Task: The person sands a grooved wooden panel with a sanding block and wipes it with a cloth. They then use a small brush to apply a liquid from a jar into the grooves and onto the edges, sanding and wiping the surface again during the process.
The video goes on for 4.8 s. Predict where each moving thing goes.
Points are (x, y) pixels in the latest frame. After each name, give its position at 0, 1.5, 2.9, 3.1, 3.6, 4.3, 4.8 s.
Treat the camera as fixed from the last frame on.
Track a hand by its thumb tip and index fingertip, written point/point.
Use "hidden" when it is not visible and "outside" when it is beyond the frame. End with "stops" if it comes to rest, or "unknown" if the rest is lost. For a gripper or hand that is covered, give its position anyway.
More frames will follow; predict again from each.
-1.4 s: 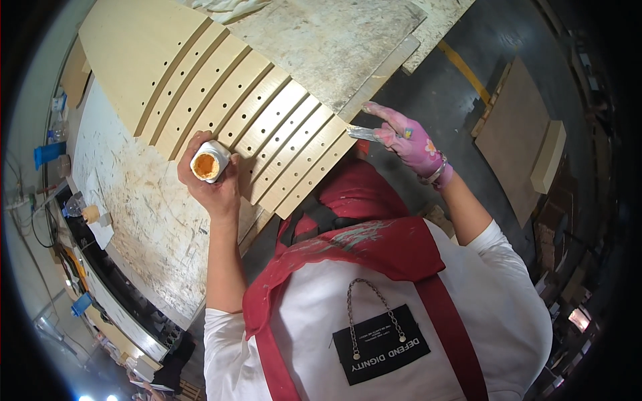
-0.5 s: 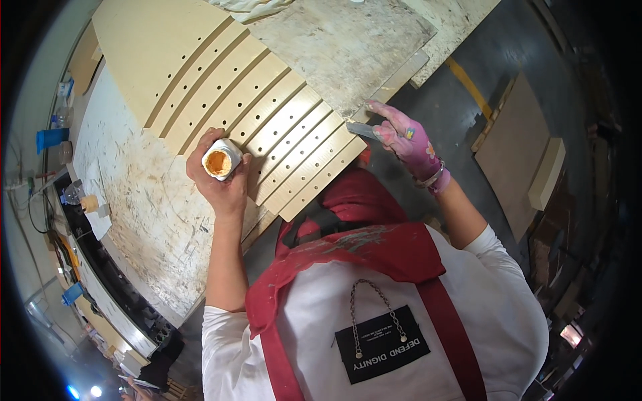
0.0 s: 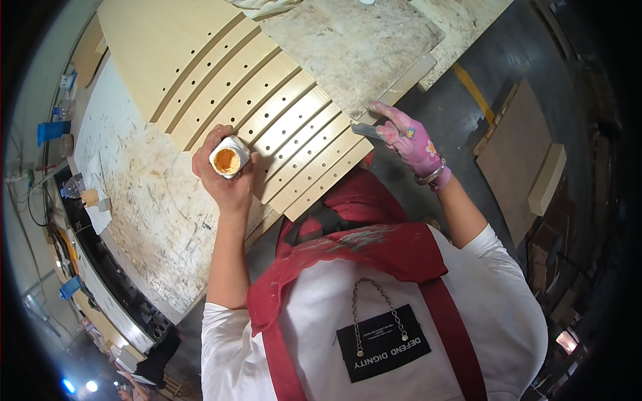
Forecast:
small white jar of orange filler: (229, 158) (206, 182) (225, 190) (226, 190) (226, 191) (225, 191) (233, 183)
narrow metal scraper blade: (368, 131) (369, 115) (315, 86) (326, 79) (327, 78) (337, 76) (346, 59)
left hand: (259, 151)/(221, 134) (232, 178)/(198, 161) (254, 185)/(216, 166) (255, 185)/(218, 167) (255, 186)/(218, 167) (254, 186)/(216, 168) (258, 180)/(227, 161)
right hand: (382, 131)/(374, 105) (381, 119)/(374, 93) (328, 91)/(323, 59) (335, 82)/(332, 50) (338, 80)/(335, 51) (346, 77)/(344, 54) (359, 65)/(354, 43)

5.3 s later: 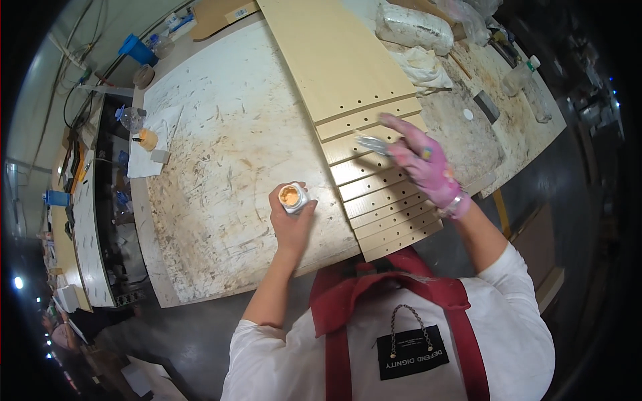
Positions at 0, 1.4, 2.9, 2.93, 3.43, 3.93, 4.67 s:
small white jar of orange filler: (293, 197) (303, 63) (298, 104) (297, 104) (298, 105) stops
narrow metal scraper blade: (374, 144) (352, 148) (333, 133) (334, 133) (336, 138) (337, 132) (331, 145)
left hand: (313, 204)/(291, 185) (320, 76)/(299, 55) (309, 122)/(310, 90) (308, 122)/(309, 89) (311, 123)/(311, 90) stops
right hand: (390, 153)/(382, 120) (360, 158)/(356, 151) (342, 144)/(341, 123) (343, 145)/(340, 123) (356, 156)/(339, 127) (351, 149)/(339, 123) (341, 155)/(336, 133)

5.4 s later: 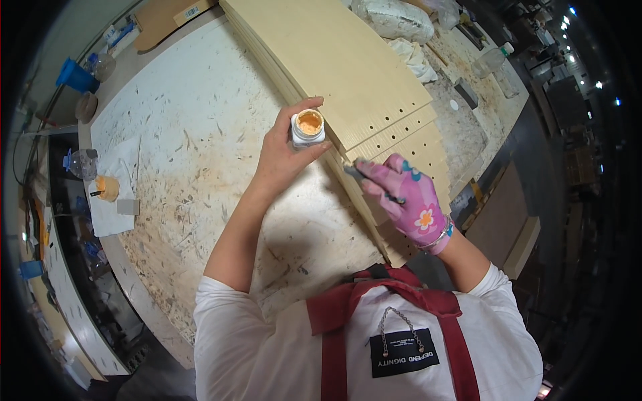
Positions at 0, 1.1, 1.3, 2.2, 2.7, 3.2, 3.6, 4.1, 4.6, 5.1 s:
small white jar of orange filler: (308, 127) (310, 125) (310, 127) (308, 127) (309, 127) (309, 129) (309, 129) (307, 126) (310, 134) (290, 132)
narrow metal scraper blade: (357, 174) (357, 160) (365, 164) (375, 156) (360, 154) (367, 147) (361, 170) (392, 179) (407, 208) (434, 213)
left hand: (328, 144)/(316, 105) (330, 144)/(317, 105) (330, 144)/(317, 104) (329, 142)/(315, 105) (326, 145)/(317, 105) (329, 144)/(316, 109) (329, 144)/(316, 109) (327, 140)/(314, 108) (332, 145)/(312, 106) (317, 144)/(303, 118)
right hand: (373, 184)/(362, 159) (379, 180)/(362, 151) (384, 184)/(368, 152) (394, 179)/(376, 151) (392, 160)/(369, 151) (383, 161)/(373, 146) (372, 188)/(359, 158) (404, 197)/(391, 180) (417, 218)/(404, 204) (443, 219)/(427, 206)

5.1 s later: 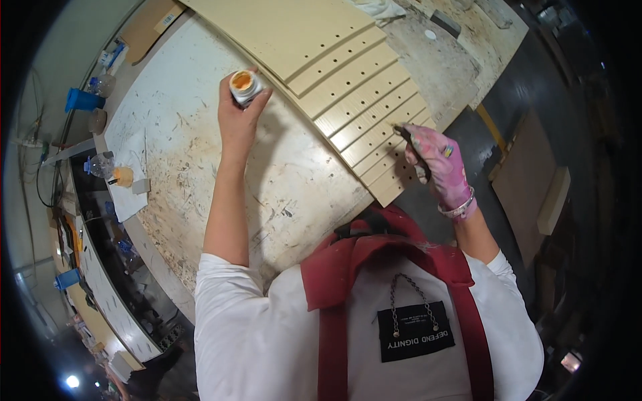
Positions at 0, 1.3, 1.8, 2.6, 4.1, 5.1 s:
small white jar of orange filler: (245, 87) (319, 185) (329, 197) (332, 191) (321, 174) (312, 165)
narrow metal scraper blade: (405, 135) (347, 183) (345, 185) (343, 189) (350, 167) (314, 97)
left hand: (271, 91)/(255, 74) (331, 197)/(320, 170) (333, 207)/(332, 183) (337, 203)/(331, 175) (331, 185)/(318, 160) (323, 173)/(308, 152)
right hand: (414, 138)/(399, 131) (361, 189)/(356, 179) (348, 204)/(348, 202) (353, 199)/(356, 195) (362, 163)/(352, 165) (332, 113)/(316, 87)

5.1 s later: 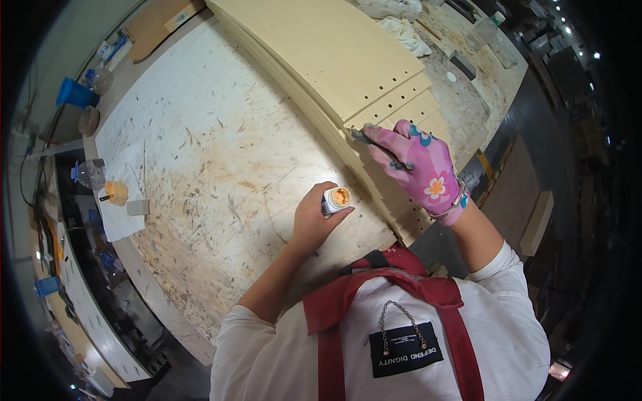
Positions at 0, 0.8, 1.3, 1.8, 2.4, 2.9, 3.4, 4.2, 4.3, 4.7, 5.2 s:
small white jar of orange filler: (336, 200) (338, 201) (338, 201) (339, 202) (331, 200) (326, 197) (328, 197) (323, 190) (320, 189) (331, 205) (336, 214)
narrow metal scraper blade: (364, 138) (358, 111) (367, 129) (367, 141) (413, 150) (376, 171) (376, 163) (414, 173) (416, 181) (411, 204) (400, 216)
right hand: (380, 158)/(369, 129) (375, 121)/(365, 113) (391, 135)/(375, 128) (386, 154)/(376, 140) (425, 148)/(407, 149) (391, 188)/(380, 164) (388, 186)/(387, 178) (429, 170)/(412, 171) (431, 177)/(414, 178) (427, 208)/(414, 202) (416, 224)/(405, 212)

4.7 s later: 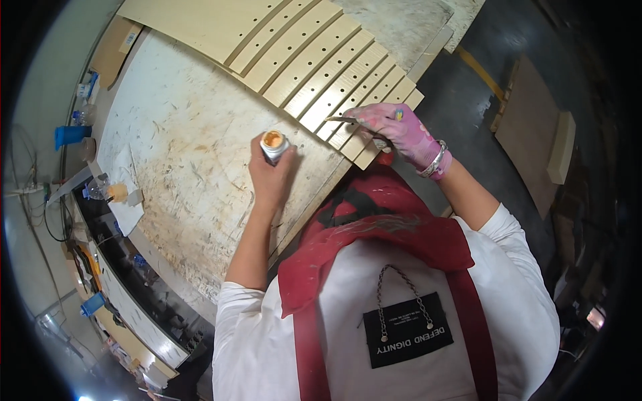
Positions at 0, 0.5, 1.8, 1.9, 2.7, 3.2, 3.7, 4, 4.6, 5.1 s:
small white jar of orange filler: (274, 145) (284, 153) (320, 176) (322, 176) (433, 126) (448, 83) (413, 54) (414, 24) outside outside
narrow metal scraper blade: (343, 119) (339, 137) (354, 155) (347, 155) (469, 113) (482, 61) (441, 37) (437, 7) outside outside
left hand: (291, 148)/(275, 136) (303, 155)/(281, 143) (338, 186)/(316, 161) (339, 186)/(317, 161) (449, 144)/(432, 115) (468, 103)/(451, 72) (432, 61)/(406, 46) (428, 29)/(402, 16) outside outside
right hand: (362, 118)/(349, 117) (360, 141)/(345, 131) (369, 152)/(355, 145) (368, 156)/(354, 148) (486, 113)/(471, 104) (499, 64)/(486, 57) (463, 37)/(444, 29) (454, 6)/(442, 1) outside outside

